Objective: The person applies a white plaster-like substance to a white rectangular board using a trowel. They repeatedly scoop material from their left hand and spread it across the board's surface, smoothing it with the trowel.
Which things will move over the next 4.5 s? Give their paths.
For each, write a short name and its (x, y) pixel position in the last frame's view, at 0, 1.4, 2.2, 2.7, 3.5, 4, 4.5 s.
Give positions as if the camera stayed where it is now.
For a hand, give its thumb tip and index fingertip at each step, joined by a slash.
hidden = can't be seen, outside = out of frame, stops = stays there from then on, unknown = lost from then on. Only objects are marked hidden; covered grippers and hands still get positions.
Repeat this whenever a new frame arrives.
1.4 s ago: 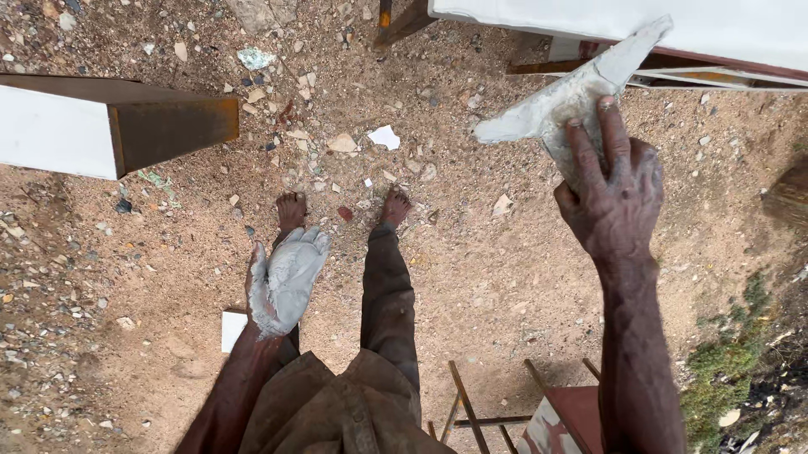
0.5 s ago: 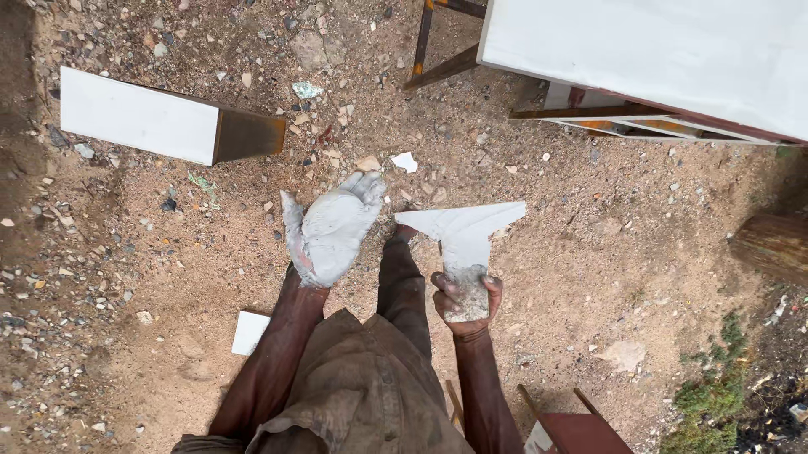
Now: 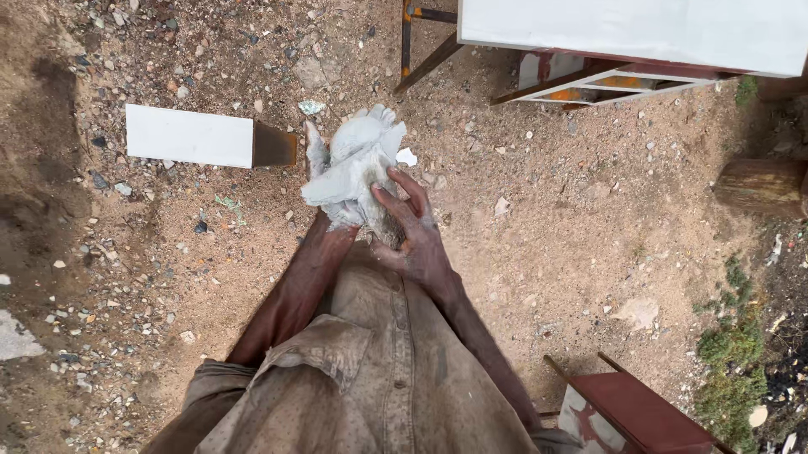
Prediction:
T-shaped plaster-coated trowel: (361, 189) outside outside outside (430, 60) (438, 61) (435, 39)
lump of white plaster putty: (360, 149) outside outside outside outside outside outside
left hand: (299, 136)/(364, 119) outside outside outside/(355, 36) outside outside outside
right hand: (386, 238)/(394, 187) outside outside outside (400, 54)/(422, 54) (418, 56)/(430, 54) (414, 27)/(427, 28)

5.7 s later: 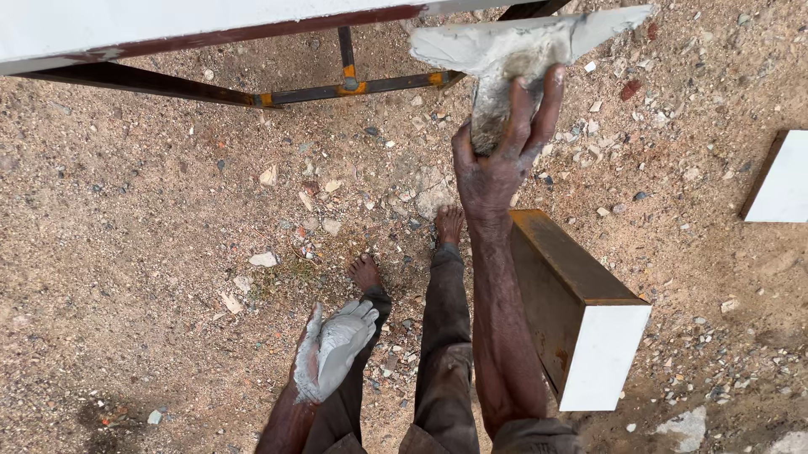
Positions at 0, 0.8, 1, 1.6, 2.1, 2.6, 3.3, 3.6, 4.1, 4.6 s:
T-shaped plaster-coated trowel: (520, 57) (541, 60) (528, 48) (547, 54) (519, 64) (519, 247) (473, 213) (382, 135) (613, 97) (574, 272)
lump of white plaster putty: (341, 347) (340, 338) (343, 340) (341, 337) (339, 338) (351, 266) (314, 266) (339, 326) (380, 310) (446, 262)
left hand: (313, 305)/(355, 299) (315, 302)/(359, 295) (317, 302)/(361, 297) (314, 298)/(359, 293) (313, 293)/(357, 288) (295, 223)/(377, 202) (227, 256)/(317, 196) (285, 297)/(338, 265) (326, 277)/(380, 247) (381, 214)/(469, 191)
right hand: (477, 111)/(522, 76) (488, 124)/(535, 92) (489, 106)/(538, 84) (504, 127)/(546, 93) (492, 114)/(529, 80) (553, 321)/(520, 287) (484, 290)/(485, 221) (432, 198)/(415, 154) (581, 155)/(632, 112) (591, 319)/(575, 293)

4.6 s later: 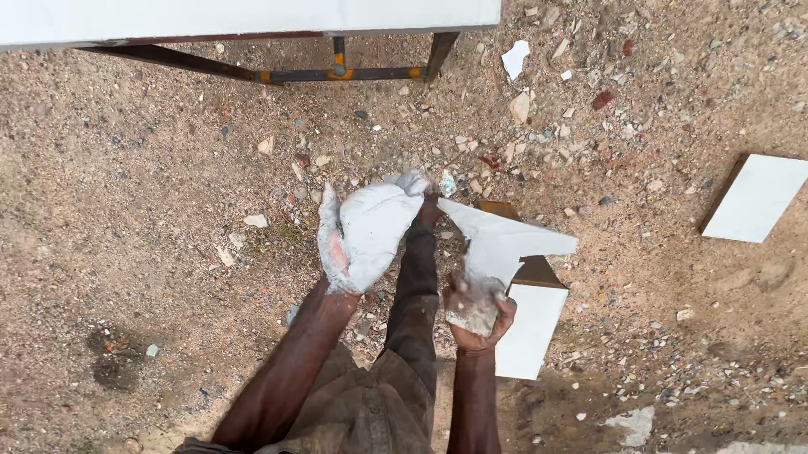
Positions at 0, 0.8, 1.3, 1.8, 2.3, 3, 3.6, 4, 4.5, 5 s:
T-shaped plaster-coated trowel: (492, 252) (464, 128) (464, 192) (395, 284) (459, 122) (437, 79) (418, 139) (389, 236) (415, 174) (409, 111)
lump of white plaster putty: (374, 227) (328, 284) (343, 252) (395, 214) (317, 270) (305, 294) (311, 249) (364, 177) (261, 257) (250, 279)
left hand: (325, 183)/(399, 172) (293, 246)/(344, 241) (310, 210)/(357, 203) (385, 169)/(410, 183) (295, 223)/(334, 228) (283, 252)/(320, 255) (268, 206)/(320, 202) (305, 137)/(370, 126) (211, 212)/(270, 202) (202, 244)/(261, 228)
right hand: (499, 291)/(491, 270) (477, 152)/(462, 112) (464, 239)/(465, 190) (430, 345)/(426, 286) (440, 196)/(470, 143) (396, 155)/(449, 101) (386, 209)/(431, 149) (381, 300)/(400, 243) (444, 212)/(413, 200) (451, 137)/(403, 120)

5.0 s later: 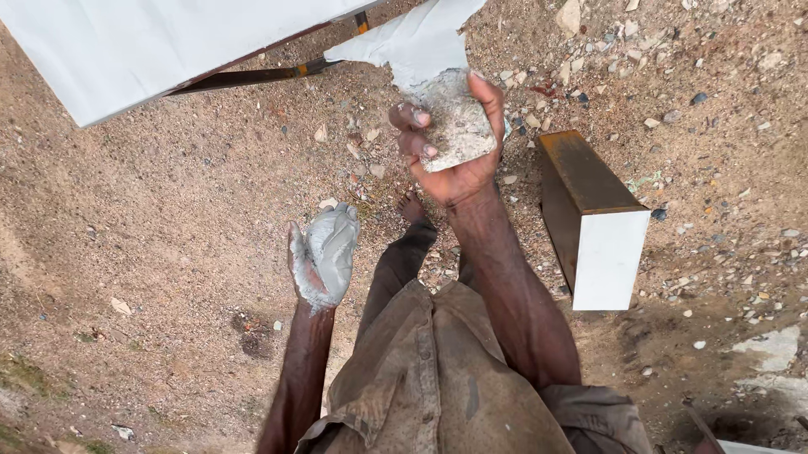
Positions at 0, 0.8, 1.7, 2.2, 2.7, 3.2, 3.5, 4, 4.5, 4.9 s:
T-shaped plaster-coated trowel: (429, 61) (417, 49) (471, 210) (519, 38) (506, 40) (504, 166) (446, 227) (306, 361) (224, 385) (152, 297)
lump of white plaster putty: (331, 250) (332, 250) (356, 188) (362, 239) (373, 238) (360, 236) (364, 220) (265, 353) (203, 366) (131, 281)
left hand: (287, 227)/(329, 205) (284, 227)/(332, 201) (278, 169)/(357, 121) (307, 209)/(362, 185) (322, 208)/(372, 184) (308, 217)/(357, 173) (313, 217)/(352, 186) (166, 350)/(237, 282) (86, 332)/(79, 324) (56, 260)/(104, 215)
right hand: (476, 75)/(425, 71) (468, 85)/(429, 86) (487, 259)/(481, 197) (558, 57)/(527, 21) (531, 52)/(508, 17) (537, 221)/(516, 158) (479, 279)/(456, 209) (343, 360)/(317, 360) (263, 375)/(223, 399) (188, 339)/(161, 285)

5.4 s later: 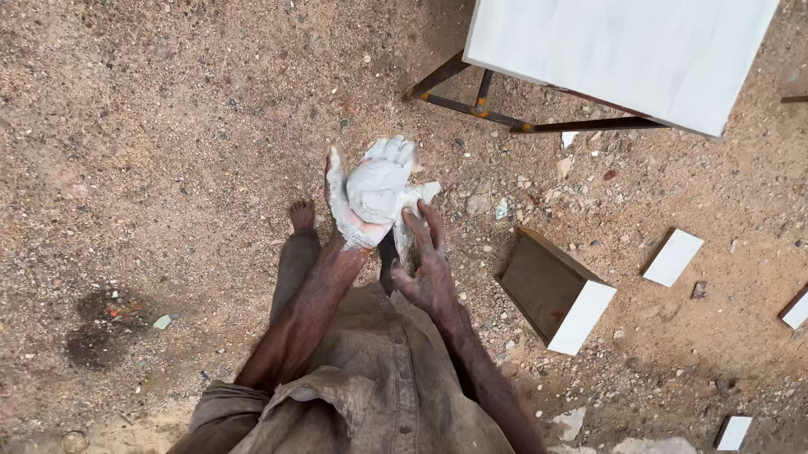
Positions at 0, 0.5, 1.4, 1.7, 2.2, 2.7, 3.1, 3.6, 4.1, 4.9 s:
T-shaped plaster-coated trowel: (409, 208) (351, 224) (469, 97) (468, 91) (488, 111) (493, 98) (489, 100) (472, 100) (498, 97) (503, 103)
lump of white plaster putty: (375, 189) (361, 176) (287, 248) (293, 246) (298, 246) (303, 246) (308, 250) (310, 241) stops
left hand: (329, 147)/(392, 134) (351, 110)/(389, 132) (284, 214)/(310, 224) (289, 214)/(314, 221) (294, 215)/(316, 224) (302, 214)/(323, 222) (308, 221)/(325, 224) (307, 209)/(329, 216) stops
right hand: (403, 267)/(407, 208) (379, 266)/(383, 225) (439, 115)/(471, 112) (438, 105)/(473, 105) (452, 120)/(486, 123) (468, 109)/(498, 111) (459, 112)/(488, 114) (447, 114)/(477, 110) (467, 110)/(497, 112) (473, 119)/(502, 116)

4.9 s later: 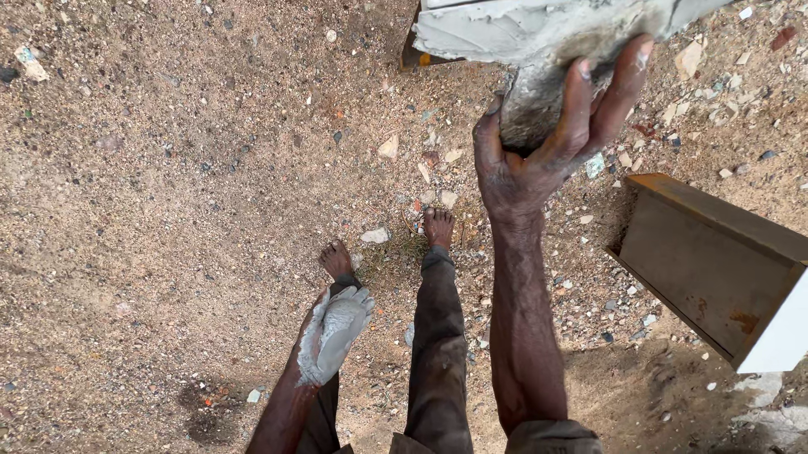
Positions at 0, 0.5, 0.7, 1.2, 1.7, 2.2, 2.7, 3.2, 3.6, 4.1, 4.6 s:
T-shaped plaster-coated trowel: (568, 44) (571, 62) (558, 55) (560, 120) (687, 80) (421, 140) (435, 333) outside (182, 429) (32, 212) hidden
lump of white plaster putty: (340, 330) (339, 328) (343, 328) (343, 323) (366, 327) (354, 344) (252, 408) (141, 404) outside outside hidden
left hand: (321, 290)/(356, 287) (321, 287)/(356, 282) (328, 286)/(363, 284) (330, 284)/(364, 278) (343, 291)/(379, 281) (319, 304)/(359, 284) (121, 394)/(242, 291) outside/(133, 326) outside unknown
right hand: (508, 97)/(578, 85) (508, 121)/(574, 103) (500, 105)/(567, 90) (513, 180)/(569, 144) (684, 174)/(700, 118) (504, 207)/(447, 173) (498, 384)/(429, 349) outside outside/(194, 410) (103, 290)/(125, 181) unknown

